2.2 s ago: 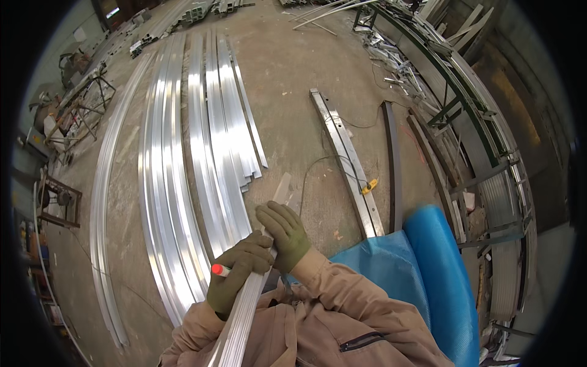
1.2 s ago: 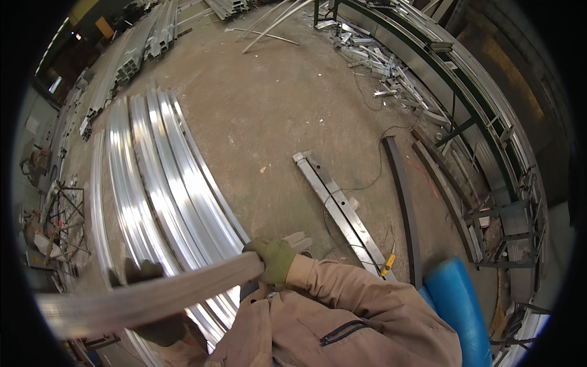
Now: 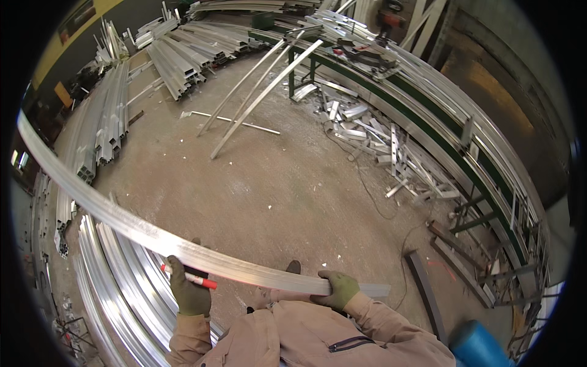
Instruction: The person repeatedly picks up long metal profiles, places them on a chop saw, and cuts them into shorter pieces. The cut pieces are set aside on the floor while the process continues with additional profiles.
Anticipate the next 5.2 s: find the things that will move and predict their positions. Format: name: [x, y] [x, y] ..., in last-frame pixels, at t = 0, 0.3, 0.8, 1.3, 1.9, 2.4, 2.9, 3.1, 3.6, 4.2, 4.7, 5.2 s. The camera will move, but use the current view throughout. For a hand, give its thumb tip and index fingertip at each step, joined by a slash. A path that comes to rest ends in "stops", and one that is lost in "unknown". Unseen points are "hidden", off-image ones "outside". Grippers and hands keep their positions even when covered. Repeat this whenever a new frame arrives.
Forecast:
long aluminum profile: [176, 243] [212, 134] [259, 61] [321, 42] [362, 48] [376, 60] [399, 67] [404, 66] [413, 60] stops
long aluminum profile: [172, 251] [206, 150] [253, 74] [319, 50] [359, 55] [372, 69] [373, 81] [372, 83] [397, 81] [409, 83] [411, 96] [399, 67]
red and white marker: [191, 277] [232, 171] [247, 66] [336, 65] [365, 59] [356, 60] [354, 44] [353, 45] [357, 46] [389, 68] [385, 65] [359, 57]
left hand: [170, 256]/[183, 242] [221, 150]/[236, 149] [241, 54]/[250, 55] [338, 54]/[343, 61] [366, 50]/[368, 56] [356, 52]/[359, 56] [354, 35]/[357, 42] [354, 36]/[356, 44] [358, 37]/[361, 42] [392, 62]/[395, 68] [392, 61]/[392, 68] [360, 51]/[362, 58]
right hand: [313, 297]/[320, 274] [298, 202]/[306, 184] [333, 133]/[342, 127] [362, 88]/[369, 79] [417, 99]/[424, 95] [415, 80]/[420, 81] [431, 83]/[435, 86] [432, 78]/[436, 79] [418, 84]/[418, 85] [451, 103]/[453, 103] [444, 108]/[446, 106] [379, 63]/[378, 63]

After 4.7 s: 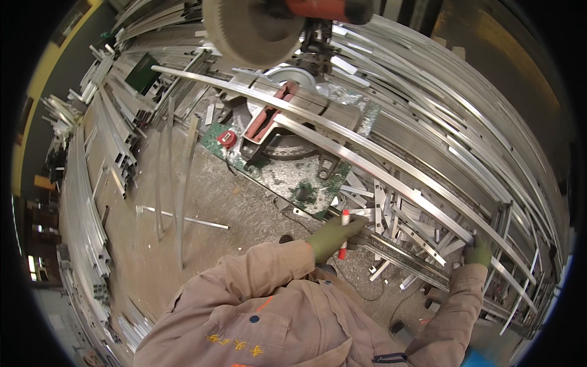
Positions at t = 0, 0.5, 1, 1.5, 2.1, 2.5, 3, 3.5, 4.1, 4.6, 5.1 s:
long aluminum profile: [413, 195] [389, 165] stops
red and white marker: [344, 233] [270, 240] [167, 230] [149, 229] [144, 221] [136, 221] [144, 199] [133, 211] [125, 211] [103, 193] hidden
pair of short aluminum profiles: [158, 179] [158, 179] [158, 179] [158, 179] [158, 179] [158, 179] [153, 178] [151, 181] [131, 175] [113, 176] [97, 220]
left hand: [363, 221]/[366, 222] [268, 224]/[283, 223] [166, 223]/[178, 219] [149, 219]/[156, 217] [144, 211]/[149, 208] [137, 212]/[142, 210] [142, 192]/[148, 191] [130, 204]/[136, 204] [123, 205]/[124, 206] [105, 192]/[101, 193] [66, 212]/[64, 211]
right hand: [469, 247]/[474, 236] [327, 232]/[327, 220] [174, 235]/[178, 232] [174, 164]/[179, 160] [158, 151]/[161, 147] [152, 97]/[154, 92] [166, 134]/[165, 127] [161, 128]/[158, 128] [124, 150]/[122, 150] [87, 178]/[87, 180] [60, 207]/[57, 201]

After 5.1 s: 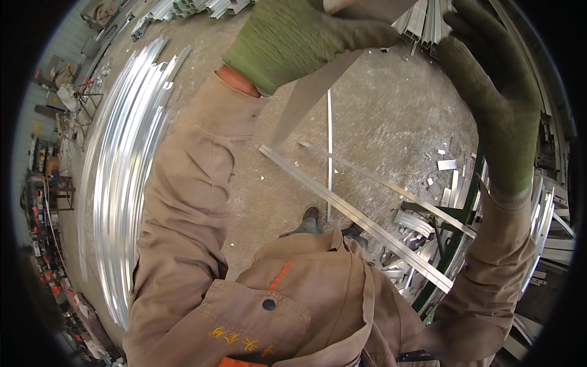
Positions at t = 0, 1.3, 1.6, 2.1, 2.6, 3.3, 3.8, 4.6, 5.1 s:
red and white marker: hidden hidden [381, 170] [336, 230] [347, 242] [345, 233] [339, 227] [332, 228] [316, 221]
pair of short aluminum profiles: [326, 73] [350, 36] [451, 157] [390, 269] [360, 249] [373, 257] [384, 257] [374, 245] [374, 245]
left hand: [393, 39]/[378, 6] [360, 141]/[361, 123] [390, 178]/[393, 158] [335, 231]/[348, 215] [341, 237]/[347, 228] [345, 232]/[348, 222] [338, 230]/[342, 219] [333, 232]/[333, 223] [318, 225]/[316, 220]
right hand: [453, 48]/outside [409, 83]/[413, 74] [550, 236]/[554, 222] [443, 297]/[436, 289] [426, 292]/[419, 283] [420, 284]/[416, 284] [421, 273]/[414, 271] [411, 284]/[404, 285] [435, 291]/[430, 290]

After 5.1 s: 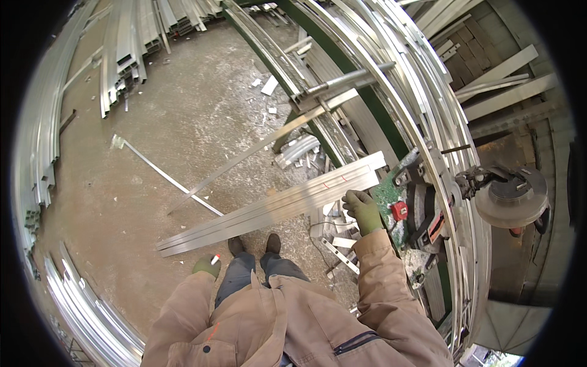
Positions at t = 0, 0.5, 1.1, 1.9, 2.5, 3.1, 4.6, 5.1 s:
red and white marker: [215, 260] [208, 270] [227, 229] [241, 256] [266, 240] [255, 243] [248, 251] [215, 261]
short narrow aluminum profile: [257, 148] [257, 148] [276, 162] [272, 240] [274, 227] [280, 226] [294, 216] [289, 218]
left hand: [218, 261]/[215, 258] [213, 270]/[208, 269] [235, 220]/[237, 228] [240, 238]/[244, 245] [260, 227]/[264, 230] [248, 231]/[249, 231] [250, 238]/[249, 236] [224, 257]/[224, 261]
right hand: [348, 191]/[346, 193] [354, 105]/[358, 107] [366, 121]/[361, 123] [369, 209]/[362, 210] [373, 192]/[364, 195] [357, 200]/[356, 198] [353, 195]/[348, 200] [359, 214]/[352, 215]

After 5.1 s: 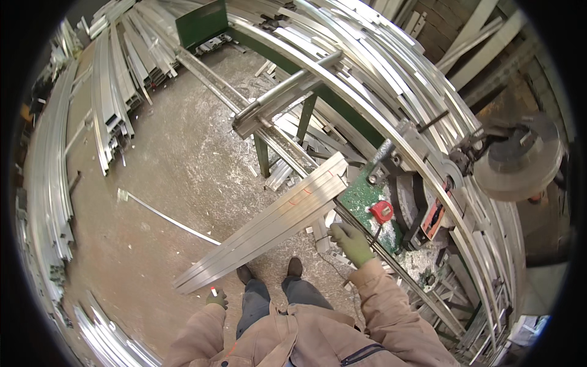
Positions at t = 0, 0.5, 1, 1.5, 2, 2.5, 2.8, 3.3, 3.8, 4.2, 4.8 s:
long aluminum profile: [435, 183] [435, 183] [435, 183] [418, 183] [420, 171] [415, 167] [417, 166] [433, 187] [434, 239] [427, 249] [457, 275]
red and white marker: [215, 292] [240, 261] [272, 262] [316, 283] [328, 260] [336, 249] [349, 239] [371, 171] [329, 162] [295, 133] [293, 135]
left hand: [223, 287]/[224, 291] [251, 263]/[251, 261] [281, 265]/[280, 261] [325, 286]/[319, 279] [338, 263]/[333, 254] [346, 252]/[343, 242] [358, 243]/[356, 231] [389, 172]/[381, 171] [340, 128]/[348, 136] [305, 100]/[310, 103] [316, 98]/[319, 100]
right hand: [334, 226]/[330, 228] [393, 282]/[391, 280] [443, 292]/[447, 288] [473, 263]/[477, 256] [470, 240]/[475, 236] [466, 238]/[473, 236] [473, 238]/[475, 235] [492, 269]/[497, 262] [492, 293]/[497, 284] [485, 294]/[497, 286] [481, 301]/[498, 290]

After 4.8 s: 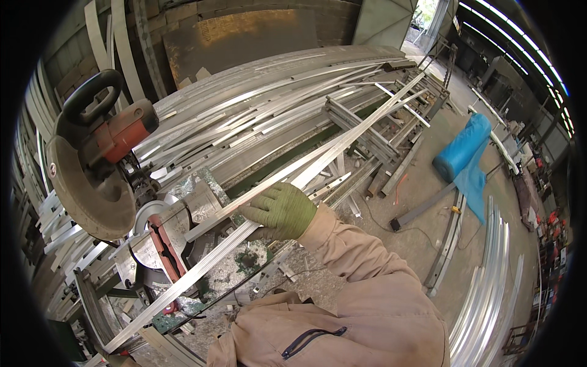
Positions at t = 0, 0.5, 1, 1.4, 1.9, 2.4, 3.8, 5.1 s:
long aluminum profile: [240, 234] [226, 248] [289, 236] [259, 304] [351, 276] [345, 286] [408, 337] [253, 228]
red and white marker: [122, 348] [121, 353] outside outside hidden hidden [339, 363] [137, 340]
right hand: [254, 237]/[243, 209] [247, 248]/[245, 225] [339, 195]/[342, 189] [302, 325]/[305, 316] [435, 243]/[440, 235] [450, 242]/[455, 236] [449, 321]/[434, 318] [263, 205]/[254, 207]

